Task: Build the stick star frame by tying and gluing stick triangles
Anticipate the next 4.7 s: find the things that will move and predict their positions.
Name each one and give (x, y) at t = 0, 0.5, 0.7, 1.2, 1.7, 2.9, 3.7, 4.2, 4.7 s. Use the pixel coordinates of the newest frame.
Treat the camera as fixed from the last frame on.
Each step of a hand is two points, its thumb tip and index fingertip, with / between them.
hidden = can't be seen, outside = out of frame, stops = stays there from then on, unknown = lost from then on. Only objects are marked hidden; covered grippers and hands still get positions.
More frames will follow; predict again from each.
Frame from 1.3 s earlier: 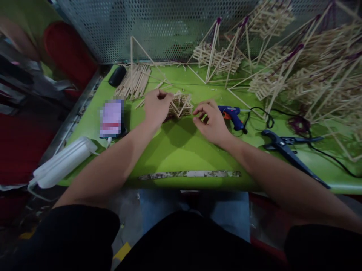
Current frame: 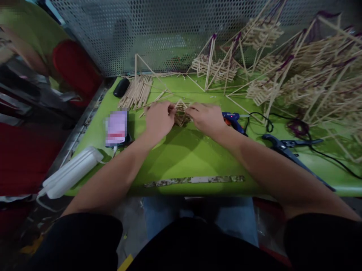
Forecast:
small wooden stick triangle: (180, 106) (180, 108) (179, 107) (179, 107) (179, 108) (191, 98) (195, 97) (192, 101) (193, 104)
purple yarn piece: (173, 127) (173, 127) (173, 127) (173, 127) (173, 127) (173, 127) (173, 127) (165, 127) (149, 120)
purple yarn piece: (173, 128) (173, 128) (173, 128) (173, 128) (173, 128) (173, 128) (173, 128) (162, 131) (150, 135)
left hand: (175, 110)/(175, 111) (173, 109)/(172, 111) (170, 108)/(171, 109) (163, 111)/(162, 112) (173, 112)/(173, 109) (183, 107)/(182, 108) (170, 117)/(168, 118) (167, 127)/(163, 129) (155, 106)/(148, 102)
right hand: (194, 114)/(186, 113) (194, 111)/(186, 112) (195, 111)/(186, 112) (194, 112)/(186, 111) (189, 110)/(185, 108) (201, 103)/(203, 100) (202, 102)/(207, 98) (200, 106)/(203, 102) (201, 107)/(204, 103)

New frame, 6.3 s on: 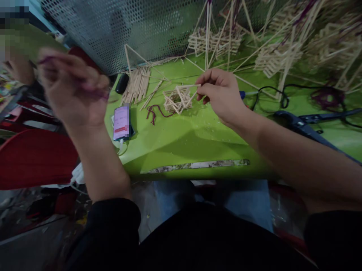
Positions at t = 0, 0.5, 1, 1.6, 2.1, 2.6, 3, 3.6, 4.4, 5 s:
small wooden stick triangle: (186, 93) (184, 91) (185, 100) (187, 97) (190, 100) (184, 115) (185, 114) (186, 114) (189, 112) (188, 115)
purple yarn piece: (79, 79) (170, 116) (184, 123) (188, 122) (187, 124) (187, 116) (187, 114) (187, 111) (189, 108) (189, 113)
left hand: (100, 51)/(102, 66) (173, 102)/(169, 97) (191, 109)/(185, 106) (189, 107)/(188, 104) (189, 107)/(187, 108) (186, 113)/(187, 108) (193, 121)/(191, 118) (190, 114)/(187, 114) (190, 112)/(181, 104) (187, 115)/(190, 116)
right hand: (190, 88)/(196, 86) (191, 85)/(195, 82) (193, 105)/(197, 101) (192, 106)/(199, 101) (193, 111)/(194, 115) (192, 110)/(195, 113) (190, 112)/(190, 115) (187, 120)/(187, 115) (193, 115)/(191, 111) (195, 113)/(192, 112)

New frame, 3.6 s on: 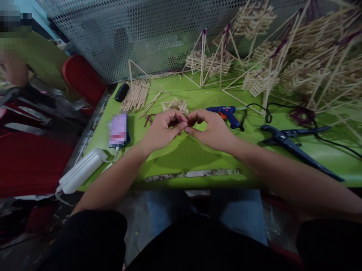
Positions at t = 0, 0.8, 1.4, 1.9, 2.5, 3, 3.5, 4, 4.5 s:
small wooden stick triangle: (184, 125) (187, 123) (186, 126) (185, 129) (184, 129) (183, 118) (186, 123) (191, 125) (192, 122)
purple yarn piece: (186, 123) (187, 120) (187, 124) (186, 125) (184, 124) (183, 122) (186, 120) (189, 116) (188, 117)
left hand: (188, 125)/(185, 125) (188, 124)/(180, 116) (185, 125)/(188, 126) (188, 124)/(186, 125) (182, 118)/(181, 114) (173, 119)/(174, 115) (176, 120)/(179, 119) (185, 120)/(185, 122) (186, 123)/(184, 127)
right hand: (185, 130)/(185, 125) (191, 126)/(189, 122) (193, 124)/(190, 123) (188, 129)/(189, 129) (190, 132)/(192, 133) (189, 131)/(190, 132) (186, 131)/(193, 126) (192, 117)/(194, 119) (187, 127)/(192, 118)

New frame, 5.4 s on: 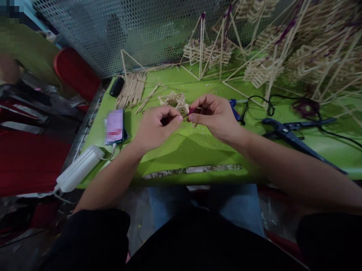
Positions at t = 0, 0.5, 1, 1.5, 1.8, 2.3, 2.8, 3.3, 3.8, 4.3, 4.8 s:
purple yarn piece: (187, 114) (188, 113) (186, 115) (185, 117) (185, 117) (186, 117) (186, 117) (184, 131) (188, 124) stops
left hand: (181, 118)/(178, 124) (179, 119)/(176, 125) (177, 120)/(174, 126) (176, 123)/(173, 129) (178, 124)/(173, 129) (175, 124)/(172, 130) (177, 126)/(174, 129) (195, 127)/(187, 114) (185, 120)/(186, 121) (193, 123)/(185, 120) (198, 128)/(188, 120)
right hand: (184, 120)/(192, 111) (185, 117)/(194, 109) (186, 117)/(194, 108) (187, 118)/(195, 108) (187, 118)/(195, 107) (189, 117)/(196, 106) (192, 116)/(198, 103) (186, 121)/(194, 104) (188, 121)/(193, 107) (187, 122)/(192, 109) (187, 118)/(196, 101)

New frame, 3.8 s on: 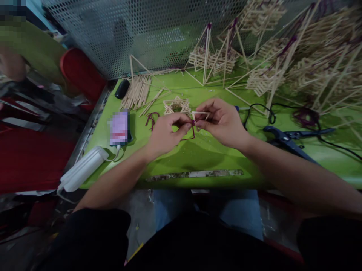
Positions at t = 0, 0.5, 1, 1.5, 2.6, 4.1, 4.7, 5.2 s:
small wooden stick triangle: (199, 119) (201, 121) (201, 118) (202, 116) (195, 110) (193, 109) (190, 105) (186, 94)
purple yarn piece: (193, 129) (194, 130) (194, 127) (193, 120) (181, 121) (179, 120) (177, 116) (174, 103)
blue hot glue gun: (237, 110) (237, 110) (237, 110) (237, 110) (237, 110) (226, 112) (237, 82) (249, 68)
left hand: (190, 125)/(190, 126) (198, 128)/(190, 125) (202, 133)/(192, 125) (195, 124)/(189, 126) (186, 116)/(184, 117) (185, 113)/(182, 114) (182, 110)/(177, 111) (172, 102)/(172, 101)
right hand: (193, 126)/(198, 113) (192, 128)/(197, 115) (193, 123)/(201, 108) (194, 119)/(204, 105) (228, 103)/(243, 105) (218, 117)/(237, 116) (237, 95)/(247, 97) (231, 86)/(234, 89)

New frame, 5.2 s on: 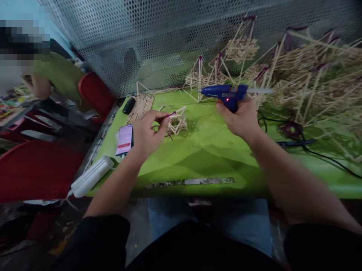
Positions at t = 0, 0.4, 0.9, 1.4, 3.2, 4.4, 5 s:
small wooden stick triangle: (180, 114) (176, 109) (181, 124) (185, 127) (180, 120) (180, 118) (182, 121)
purple yarn piece: (170, 120) (163, 120) (173, 128) (177, 129) (176, 122) (174, 121) (176, 123)
blue hot glue gun: (227, 94) (214, 122) (226, 103) (228, 97) hidden (211, 130) (211, 128)
left hand: (168, 120)/(169, 119) (163, 114)/(165, 113) (174, 129)/(174, 128) (177, 131)/(178, 129) (172, 125)/(172, 124) (171, 124)/(171, 122) (175, 127)/(175, 126)
right hand: (217, 106)/(220, 108) (214, 116)/(211, 110) (208, 110)/(207, 111) (214, 104)/(221, 110) unknown

